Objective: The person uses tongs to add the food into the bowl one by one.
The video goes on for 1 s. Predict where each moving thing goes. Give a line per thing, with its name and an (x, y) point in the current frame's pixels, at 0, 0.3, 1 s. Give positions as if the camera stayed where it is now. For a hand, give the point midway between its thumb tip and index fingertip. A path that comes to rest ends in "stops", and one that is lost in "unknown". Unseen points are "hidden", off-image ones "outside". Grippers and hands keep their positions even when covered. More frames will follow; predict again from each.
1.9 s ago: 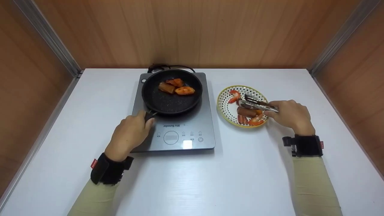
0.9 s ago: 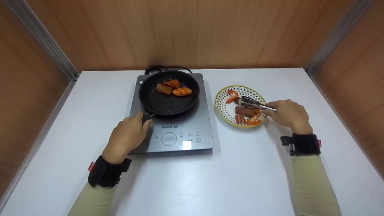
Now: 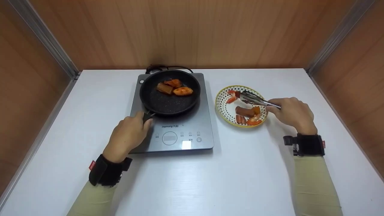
metal tongs: (262, 102) (257, 97) (219, 95)
dark red meat piece: (239, 95) (233, 89) (192, 87)
right hand: (263, 106) (259, 102) (220, 99)

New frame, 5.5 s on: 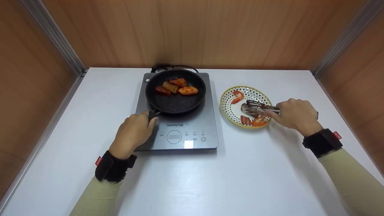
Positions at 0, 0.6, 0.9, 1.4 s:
metal tongs: (267, 109) (267, 109) (266, 108) (254, 96)
brown pork rib: (250, 110) (250, 110) (248, 108) (235, 95)
right hand: (268, 113) (270, 115) (269, 114) (258, 102)

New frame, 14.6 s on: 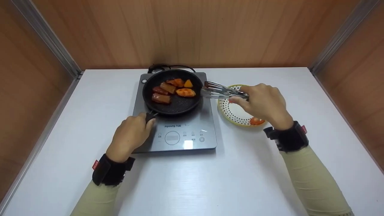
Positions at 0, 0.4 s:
metal tongs: (229, 92) (203, 94)
striped pork belly piece: (206, 89) (183, 94)
right hand: (231, 98) (206, 98)

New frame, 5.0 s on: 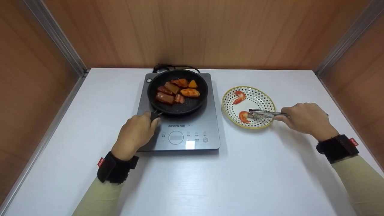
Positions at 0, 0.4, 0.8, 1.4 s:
metal tongs: (271, 115) (261, 100) (223, 94) (195, 103)
orange and white shrimp: (245, 116) (231, 100) (193, 95) (169, 107)
right hand: (277, 119) (268, 107) (230, 98) (200, 106)

